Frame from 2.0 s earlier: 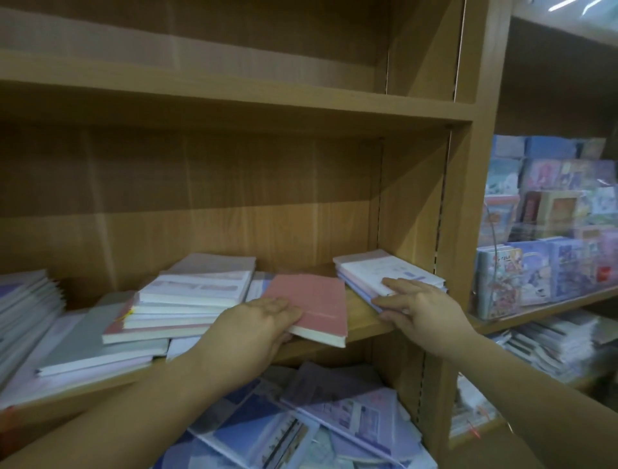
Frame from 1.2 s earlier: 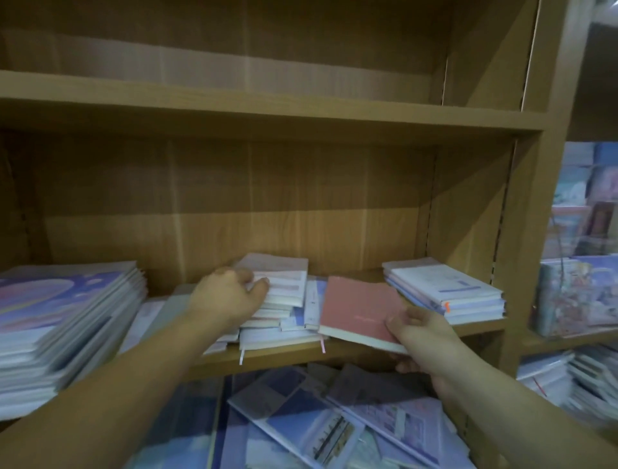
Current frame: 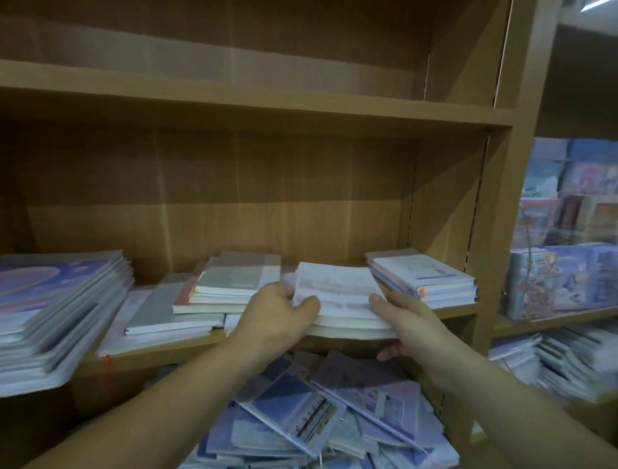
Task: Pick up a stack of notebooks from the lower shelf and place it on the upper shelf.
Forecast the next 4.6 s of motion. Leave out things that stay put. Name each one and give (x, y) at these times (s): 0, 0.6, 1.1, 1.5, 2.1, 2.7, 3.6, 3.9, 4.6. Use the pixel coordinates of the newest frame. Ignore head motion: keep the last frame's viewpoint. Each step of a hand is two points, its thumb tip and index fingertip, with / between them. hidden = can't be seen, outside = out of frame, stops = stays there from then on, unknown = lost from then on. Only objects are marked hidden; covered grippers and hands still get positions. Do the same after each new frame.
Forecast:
pink notebook: (350, 331) (401, 302) (436, 283) (422, 279) (402, 274) stops
white notebook with building picture: (338, 291) (371, 266) (430, 248) (431, 252) (423, 269) stops
blue cloud notebook: (304, 288) (304, 288) (304, 288) (304, 288) (328, 294) (337, 287) (429, 255) stops
left hand: (313, 294)/(303, 307) (341, 306)/(336, 266) (407, 258)/(405, 255) (431, 261)/(420, 277) (321, 328)/(319, 310) (329, 320)/(327, 311) (412, 276)/(420, 279) (366, 307)/(376, 300) (238, 274)/(218, 270)
right hand: (370, 294)/(365, 295) (397, 292)/(399, 257) (455, 249)/(454, 245) (445, 274)/(441, 263) (360, 305)/(359, 306) (385, 305)/(380, 289) (430, 284)/(422, 264) (413, 279)/(418, 262) (297, 285)/(316, 287)

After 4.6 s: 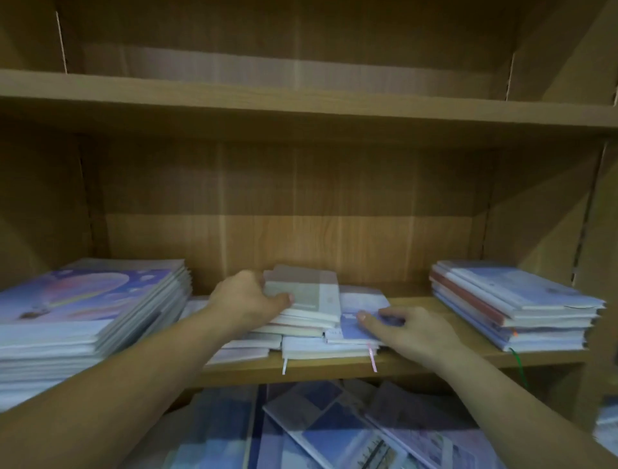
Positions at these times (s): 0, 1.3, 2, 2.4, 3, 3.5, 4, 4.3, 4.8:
grey-covered notebook stack: (301, 295) (364, 312) (373, 305) (377, 243) (381, 275) (419, 314) (428, 311) (419, 310) (430, 341)
white notebook with colour grid: (326, 346) (326, 346) (326, 346) (326, 346) (326, 346) (326, 346) (347, 326) (334, 331) (379, 303)
left hand: (296, 294)/(273, 287) (342, 297)/(331, 320) (365, 325)/(356, 285) (354, 296)/(323, 221) (345, 325)/(331, 262) (407, 325)/(405, 324) (363, 354)/(340, 336) (332, 364)/(322, 353) (367, 356)/(351, 327)
right hand: (360, 310)/(377, 313) (389, 306)/(399, 294) (398, 312)/(405, 284) (392, 279)/(435, 206) (399, 330)/(414, 270) (453, 302)/(461, 310) (422, 342)/(411, 318) (407, 334)/(408, 315) (423, 305)/(413, 280)

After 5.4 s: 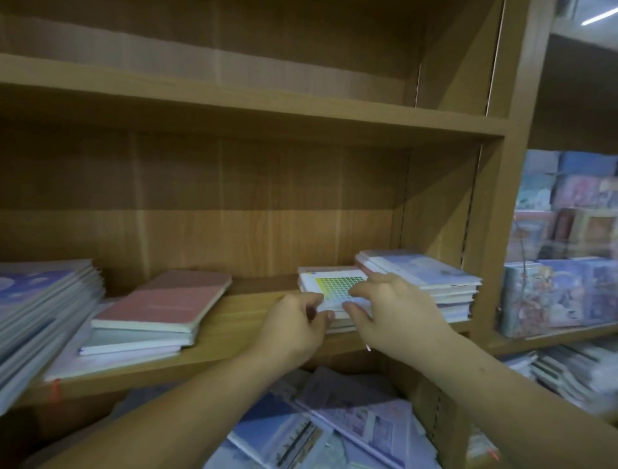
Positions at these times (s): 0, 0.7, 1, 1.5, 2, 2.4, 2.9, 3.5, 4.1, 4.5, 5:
white notebook with colour grid: (340, 291) (353, 289) stops
pink-covered notebook stack: (166, 302) (166, 302) (162, 305) (180, 315) (167, 331) (152, 336) (167, 330) (230, 274) (231, 274) (271, 241) (399, 248)
left hand: (332, 311)/(321, 322) (154, 315)/(149, 296) (146, 326)/(133, 308) (102, 348)/(115, 331) (121, 386)/(124, 371) (122, 342)/(130, 357) (124, 360)/(127, 324) (192, 309)/(161, 247) (185, 328)/(175, 272) (237, 301)/(242, 255) (383, 255)/(387, 268)
right hand: (346, 301)/(351, 291) (220, 318)/(229, 314) (204, 297)/(224, 292) (193, 316)/(226, 300) (201, 332)/(214, 314) (175, 340)/(197, 316) (200, 335)/(198, 317) (248, 287)/(279, 230) (249, 324)/(269, 263) (307, 293)/(321, 231) (461, 241)/(447, 237)

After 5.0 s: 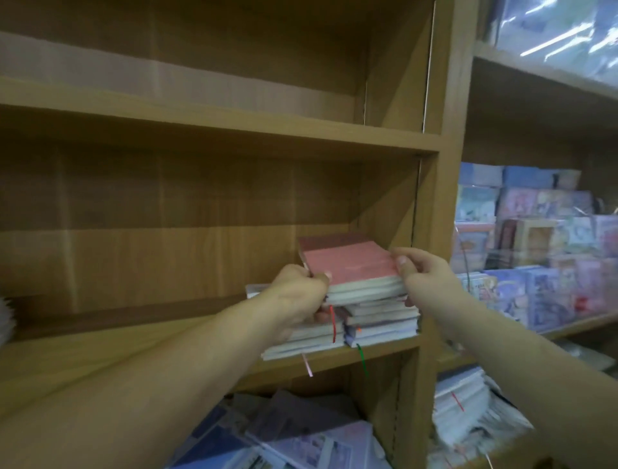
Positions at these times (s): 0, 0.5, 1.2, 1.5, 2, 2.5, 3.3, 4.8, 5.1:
pink-covered notebook stack: (350, 263) (368, 270) (369, 265) stops
blue notebook with sky photo: (212, 445) (212, 445) (212, 445) (212, 445) (204, 465) outside outside outside outside
purple patterned notebook: (311, 437) (311, 437) (311, 437) (311, 437) (316, 430) (305, 416) (263, 466) outside outside
left hand: (327, 272)/(331, 285) (348, 277)/(343, 272) (332, 323)/(337, 312) outside outside outside outside outside outside
right hand: (403, 256)/(392, 251) (418, 269)/(410, 273) (372, 330)/(366, 316) outside outside/(301, 455) outside/(322, 466) outside outside outside

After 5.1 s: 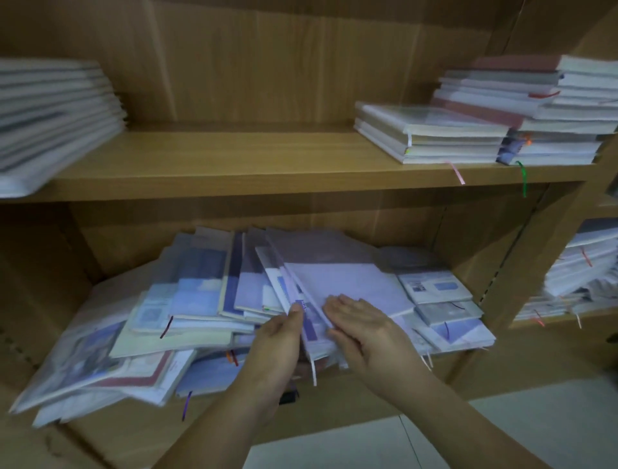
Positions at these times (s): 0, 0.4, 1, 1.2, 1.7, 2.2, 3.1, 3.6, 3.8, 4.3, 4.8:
blue notebook with sky photo: (276, 282) (272, 289) (276, 278) (284, 284) (262, 357) hidden hidden hidden hidden hidden hidden
plain lavender notebook: (340, 276) (326, 286) (339, 297) (347, 302) (353, 366) (301, 254) outside outside outside outside outside
left hand: (301, 303)/(313, 323) (323, 316)/(313, 332) (312, 326)/(314, 329) (307, 334)/(310, 319) (267, 461)/(279, 384) outside/(21, 283) outside outside outside (62, 306)/(93, 293) (293, 342)/(299, 337)
right hand: (327, 332)/(322, 311) (359, 311)/(374, 281) (375, 312)/(389, 295) (375, 316)/(394, 295) (407, 390)/(423, 332) (413, 326)/(486, 164) outside outside outside (124, 275)/(165, 262) (345, 317)/(347, 306)

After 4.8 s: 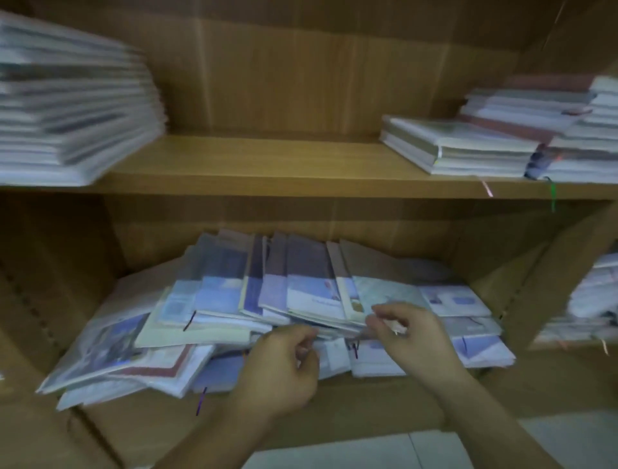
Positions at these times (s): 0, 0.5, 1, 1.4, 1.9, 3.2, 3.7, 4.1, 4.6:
green plaid notebook stack: (386, 285) (385, 285) (378, 308) (377, 321) (369, 322) (261, 239) (181, 146) (181, 142) (208, 144)
left hand: (318, 344)/(323, 340) (326, 340)/(335, 331) (351, 319)/(352, 334) (344, 333)/(344, 344) (344, 342)/(337, 344) (144, 307)/(148, 283) (111, 190)/(85, 175) (117, 183)/(57, 173) (150, 187)/(131, 180)
right hand: (368, 325)/(369, 314) (363, 323)/(367, 291) (342, 363)/(338, 338) (408, 334)/(420, 330) (394, 346)/(404, 323) (352, 288)/(356, 200) (205, 215)/(259, 159) (208, 192)/(246, 152) (221, 163)/(258, 144)

